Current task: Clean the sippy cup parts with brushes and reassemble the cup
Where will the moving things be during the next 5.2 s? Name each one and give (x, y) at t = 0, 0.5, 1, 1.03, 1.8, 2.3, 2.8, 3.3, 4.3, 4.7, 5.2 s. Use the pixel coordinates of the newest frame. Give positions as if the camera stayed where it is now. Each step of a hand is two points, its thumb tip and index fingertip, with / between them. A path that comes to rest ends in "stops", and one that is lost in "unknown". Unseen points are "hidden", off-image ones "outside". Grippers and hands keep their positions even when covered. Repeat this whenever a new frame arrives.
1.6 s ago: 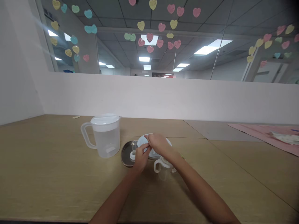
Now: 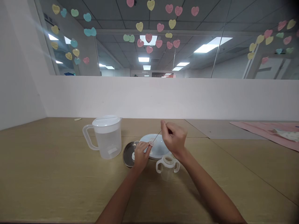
thin wire straw brush: (156, 136) (160, 140) (158, 142) (158, 142) (154, 146) stops
clear silicone nipple: (150, 144) (151, 146) (152, 142) (152, 142) (160, 147) (155, 150) (160, 128) (159, 138) (144, 145) (147, 143) (149, 141)
white screw collar ring: (134, 156) (134, 156) (134, 156) (134, 156) hidden hidden hidden (136, 147) (143, 145) (147, 143) (149, 141)
left hand: (151, 146)/(153, 147) (151, 147)/(154, 149) (150, 146)/(149, 146) (150, 146)/(150, 146) (138, 149)/(139, 144) (138, 152)/(140, 146) (136, 151)/(137, 144) (131, 146)/(131, 141) (143, 142)/(141, 140) (145, 143)/(146, 140) (148, 142)/(149, 143)
right hand: (165, 121)/(170, 137) (167, 130)/(168, 135) (153, 147)/(150, 146) (153, 147)/(150, 146) (165, 149)/(162, 149) (156, 152)/(154, 154) (162, 132)/(159, 133) (162, 142)/(160, 145) (147, 143)/(146, 145) (146, 140)/(148, 142) (150, 137)/(147, 138)

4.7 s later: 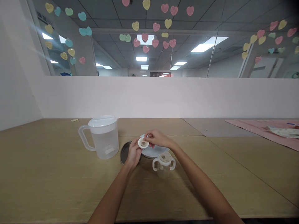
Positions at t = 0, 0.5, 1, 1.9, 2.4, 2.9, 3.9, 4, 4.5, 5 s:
clear silicone nipple: (144, 143) (145, 140) (144, 140) (146, 139) (146, 140) (145, 143) (146, 139) (145, 139) (149, 136) (171, 147)
white screw collar ring: (143, 143) (145, 141) (144, 140) (144, 141) (144, 143) (143, 146) (143, 141) (143, 141) (147, 139) (170, 152)
left hand: (142, 143)/(142, 140) (145, 142)/(145, 143) (144, 141)/(144, 143) (142, 140)/(145, 139) (145, 146)/(146, 139) (143, 150)/(145, 141) (145, 144)/(142, 136) (144, 144)/(142, 136) (145, 143)/(144, 136) (168, 168)/(163, 151)
right hand: (142, 139)/(145, 141) (147, 137)/(144, 138) (154, 130)/(150, 130) (149, 142)/(146, 141) (146, 140)/(146, 141) (146, 141)/(147, 141) (145, 138)/(144, 140) (145, 137)/(144, 139) (148, 135)/(148, 137) (171, 149)/(173, 146)

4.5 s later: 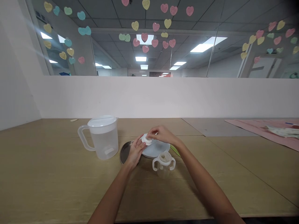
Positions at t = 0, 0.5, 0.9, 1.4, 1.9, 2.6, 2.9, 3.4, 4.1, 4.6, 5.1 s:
clear silicone nipple: (149, 136) (171, 147) (164, 150) (163, 150) (162, 151) (162, 152) hidden hidden hidden hidden (155, 151)
white screw collar ring: (147, 139) (170, 152) (163, 155) (163, 156) (162, 157) (162, 157) (161, 157) (162, 157) (162, 159) (158, 159) (155, 157)
clear sippy cup with white handles: (164, 166) (165, 165) (162, 165) (162, 165) (162, 166) (162, 165) (161, 166) (162, 166) (161, 167) (157, 167) (155, 167)
left hand: (145, 143)/(144, 136) (167, 168)/(163, 151) (165, 165)/(160, 150) (165, 165)/(160, 152) (165, 165)/(161, 151) (164, 164)/(161, 155) (164, 165)/(162, 158) (167, 165)/(162, 156) (165, 166)/(161, 153) (132, 144)/(134, 139) (133, 148)/(132, 144)
right hand: (148, 135)/(148, 137) (171, 149)/(173, 146) (166, 153)/(166, 149) (167, 150)/(161, 153) (166, 152)/(158, 150) (159, 154)/(157, 148) (159, 158)/(155, 148) (158, 153)/(156, 150) (157, 159)/(155, 150) (152, 159)/(151, 148) (146, 151)/(152, 149)

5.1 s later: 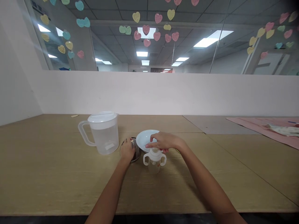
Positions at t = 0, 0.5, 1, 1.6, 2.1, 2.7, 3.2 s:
clear dome cap: (134, 144) (146, 134) (154, 145) (155, 148) stops
left hand: (133, 144)/(132, 140) (143, 142)/(138, 133) (155, 156)/(148, 137) (156, 156)/(150, 138) (156, 157)/(150, 138) (155, 157)/(155, 142) (156, 157)/(150, 139)
right hand: (145, 147)/(152, 145) (144, 140)/(139, 127) (156, 154)/(148, 146) (157, 155)/(151, 148) (157, 157)/(153, 147) (157, 157)/(153, 145) (160, 158)/(150, 143)

